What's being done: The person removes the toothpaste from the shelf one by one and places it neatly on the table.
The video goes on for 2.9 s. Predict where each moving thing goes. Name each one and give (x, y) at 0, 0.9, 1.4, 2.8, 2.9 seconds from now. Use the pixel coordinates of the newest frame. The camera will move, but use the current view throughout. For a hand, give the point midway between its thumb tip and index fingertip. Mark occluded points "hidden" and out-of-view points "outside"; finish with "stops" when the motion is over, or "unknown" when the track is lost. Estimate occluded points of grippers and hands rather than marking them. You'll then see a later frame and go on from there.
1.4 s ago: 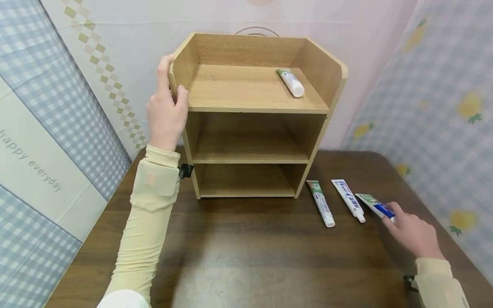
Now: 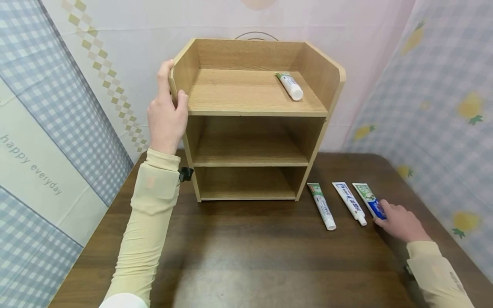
right hand: (379, 216) (357, 180) (344, 150) (308, 100) (306, 97)

